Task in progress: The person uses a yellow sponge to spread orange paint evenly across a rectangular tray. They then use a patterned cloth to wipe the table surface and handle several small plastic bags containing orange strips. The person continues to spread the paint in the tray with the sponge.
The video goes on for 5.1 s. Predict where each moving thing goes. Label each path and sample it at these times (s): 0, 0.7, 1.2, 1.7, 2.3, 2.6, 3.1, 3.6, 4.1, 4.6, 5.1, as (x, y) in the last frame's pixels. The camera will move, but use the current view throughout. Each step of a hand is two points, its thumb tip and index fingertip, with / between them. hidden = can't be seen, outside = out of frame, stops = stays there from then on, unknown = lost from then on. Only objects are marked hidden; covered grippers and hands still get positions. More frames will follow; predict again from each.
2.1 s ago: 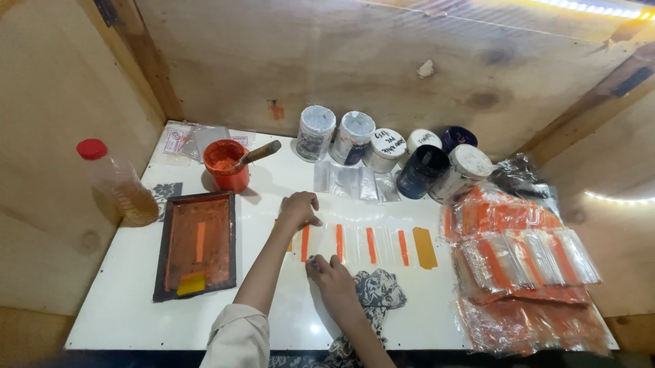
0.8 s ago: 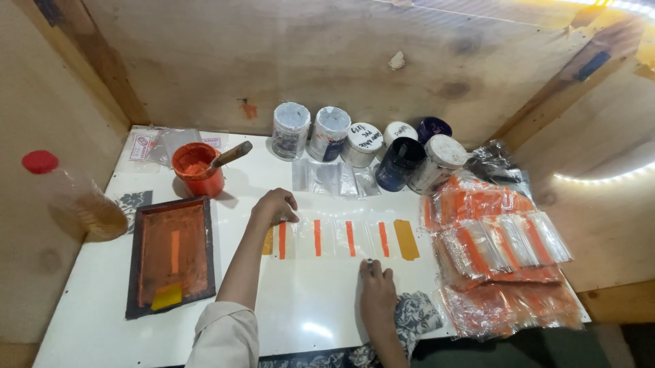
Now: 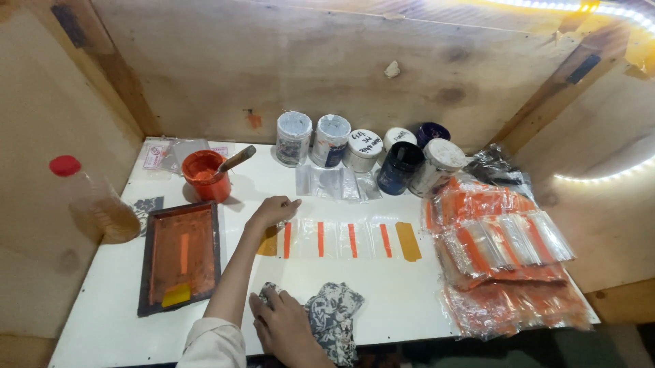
black and white patterned cloth: (334, 313) (323, 303) (323, 303) (323, 303) (323, 303) (323, 303) (311, 298) (278, 308) (271, 316) (282, 343) (282, 343)
plastic bag strip with orange stripes: (337, 240) (333, 240) (352, 206) (515, 239) (497, 236) (512, 245) stops
clear plastic bag strip: hidden hidden hidden hidden hidden hidden hidden hidden (321, 183) (326, 183) (312, 240)
left hand: (300, 202)/(288, 215) (276, 221)/(276, 219) (305, 192)/(303, 193) (440, 219)/(436, 220) (436, 226)/(431, 221) (419, 246)/(402, 228) (304, 301)/(300, 272) (251, 301)/(279, 285) (256, 300)/(281, 287) (292, 271)/(288, 249) (290, 250)/(298, 248)
right hand: (263, 318)/(257, 295) (391, 225)/(388, 222) (414, 217)/(412, 219) (603, 236)/(602, 238) (568, 213)/(574, 203) (577, 217)/(608, 201) (334, 297)/(332, 276) (304, 197)/(308, 182) (311, 196)/(310, 197) (328, 191)/(324, 190) (351, 248)/(347, 246)

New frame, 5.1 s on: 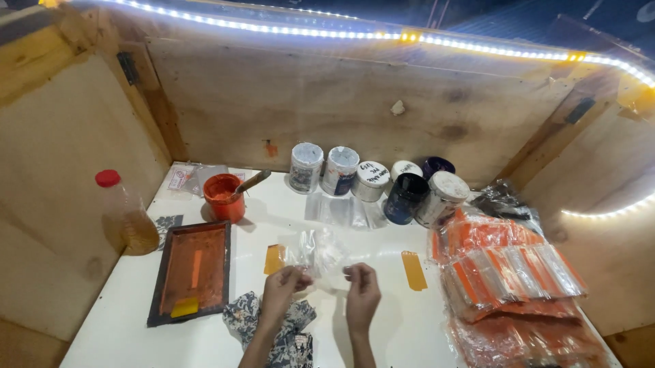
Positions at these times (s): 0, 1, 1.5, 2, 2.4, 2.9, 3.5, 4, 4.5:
clear plastic bag strip: (319, 258) (435, 321) (390, 274) (346, 262) (343, 247) (346, 259) stops
clear plastic bag strip: (312, 250) (283, 203) stops
left hand: (298, 267)/(306, 266) (261, 199)/(258, 197) (356, 257)/(365, 253) (302, 243)/(303, 248) (297, 249)/(278, 220) (321, 289)/(311, 263) (316, 278)/(303, 257) (317, 280)/(305, 256) (318, 282)/(308, 260)
right hand: (356, 269)/(352, 267) (497, 337)/(526, 341) (327, 292)/(326, 278) (398, 286)/(395, 270) (381, 282)/(388, 263) (373, 283)/(378, 268) (379, 291)/(385, 279) (379, 292)/(396, 275) (381, 293)/(402, 280)

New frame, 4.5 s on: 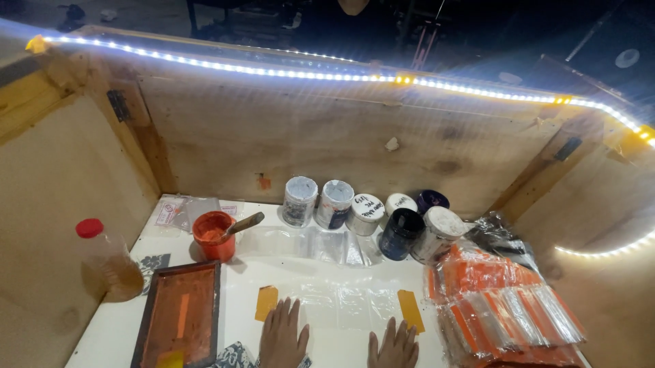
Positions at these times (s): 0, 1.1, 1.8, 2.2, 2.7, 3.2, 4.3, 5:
black and white patterned cloth: (237, 357) (237, 357) (130, 341) (173, 343) stops
dark-framed rectangular orange tray: (180, 318) (180, 312) (196, 328) (280, 316) (288, 305) (286, 302) (284, 303) (281, 303)
yellow sponge: (171, 359) (171, 359) (171, 359) (171, 359) (171, 359) (171, 359) (171, 359) (275, 283)
left hand: (307, 325)/(297, 300) (147, 347)/(134, 352) (149, 367)/outside (246, 343)/(241, 343) (259, 326)/(256, 329) (258, 326)/(254, 329) (254, 358)/(262, 290) (254, 342)/(260, 292)
right hand: (372, 333)/(394, 318) (368, 331)/(379, 314) (198, 362)/(201, 347) outside/(318, 316) (299, 353)/(324, 307) (295, 349)/(319, 308) (290, 363)/(319, 313) (292, 290)/(287, 285)

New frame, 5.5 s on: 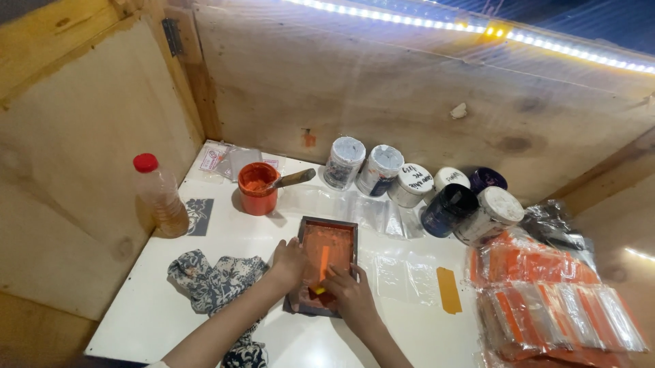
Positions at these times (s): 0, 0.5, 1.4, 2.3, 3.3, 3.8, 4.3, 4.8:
yellow sponge: (318, 289) (338, 281) (329, 243) (327, 254) (323, 280) (320, 247) (315, 285) (317, 279)
left hand: (299, 299)/(304, 260) (309, 284)/(305, 257) (300, 304)/(303, 262) (306, 296)/(306, 257) (295, 295)/(302, 248) (285, 269)/(300, 251) (299, 292)/(298, 257) (300, 310)/(305, 260)
right hand: (324, 298)/(321, 287) (350, 277)/(341, 277) (334, 251)/(331, 248) (331, 266)/(327, 258) (330, 295)/(324, 286) (324, 254)/(318, 250) (330, 298)/(314, 288) (329, 290)/(320, 286)

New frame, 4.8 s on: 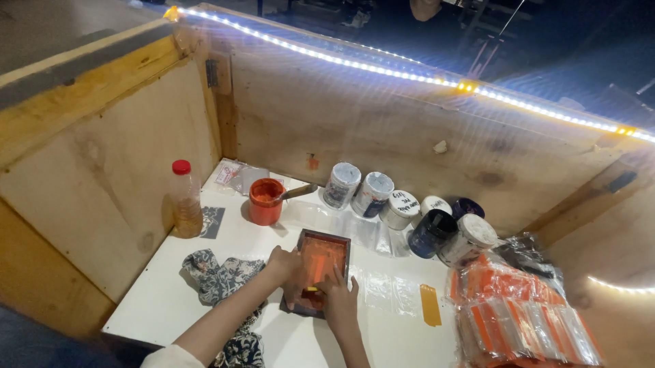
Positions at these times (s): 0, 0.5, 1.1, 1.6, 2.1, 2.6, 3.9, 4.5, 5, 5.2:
yellow sponge: (312, 289) (312, 287) (311, 289) (326, 281) (319, 278) (330, 255) (321, 274) (317, 289) (322, 262) (321, 281)
left hand: (296, 309)/(303, 267) (304, 289)/(302, 265) (297, 293)/(302, 258) (305, 278)/(303, 261) (299, 298)/(301, 272) (289, 286)/(298, 272) (297, 279)/(298, 272) (302, 292)/(298, 277) (300, 276)/(304, 268) (301, 280)/(298, 278)
right hand: (323, 296)/(315, 292) (314, 294)/(315, 288) (319, 299)/(315, 290) (339, 292)/(329, 282) (326, 292)/(321, 277) (337, 261)/(332, 255) (326, 274)/(327, 270) (327, 294)/(319, 286) (328, 269)/(324, 261) (326, 292)/(321, 279)

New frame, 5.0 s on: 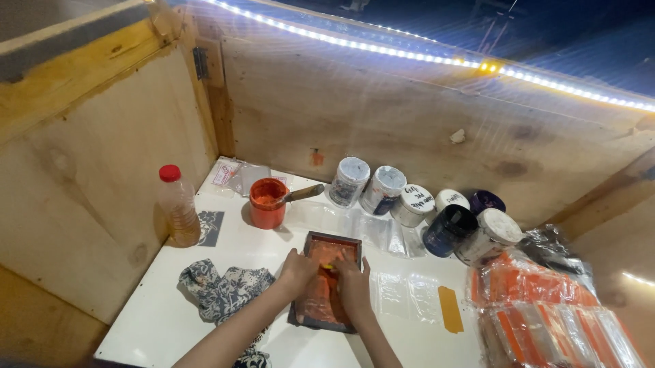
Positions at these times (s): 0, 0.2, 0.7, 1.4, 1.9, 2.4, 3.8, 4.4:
yellow sponge: (329, 267) (328, 287) (337, 272) (321, 307) (330, 251) (331, 246) (324, 287) (329, 252)
left hand: (305, 281)/(309, 273) (306, 285)/(303, 284) (303, 278)/(304, 281) (303, 278)/(303, 275) (302, 303)/(308, 266) (318, 322)/(301, 285) (318, 325)/(302, 289) (315, 325)/(300, 283)
right hand: (335, 274)/(330, 265) (334, 299)/(327, 286) (342, 279)/(343, 269) (330, 317)/(324, 309) (338, 256)/(332, 250) (345, 257)/(334, 245) (330, 301)/(329, 291) (339, 260)/(331, 250)

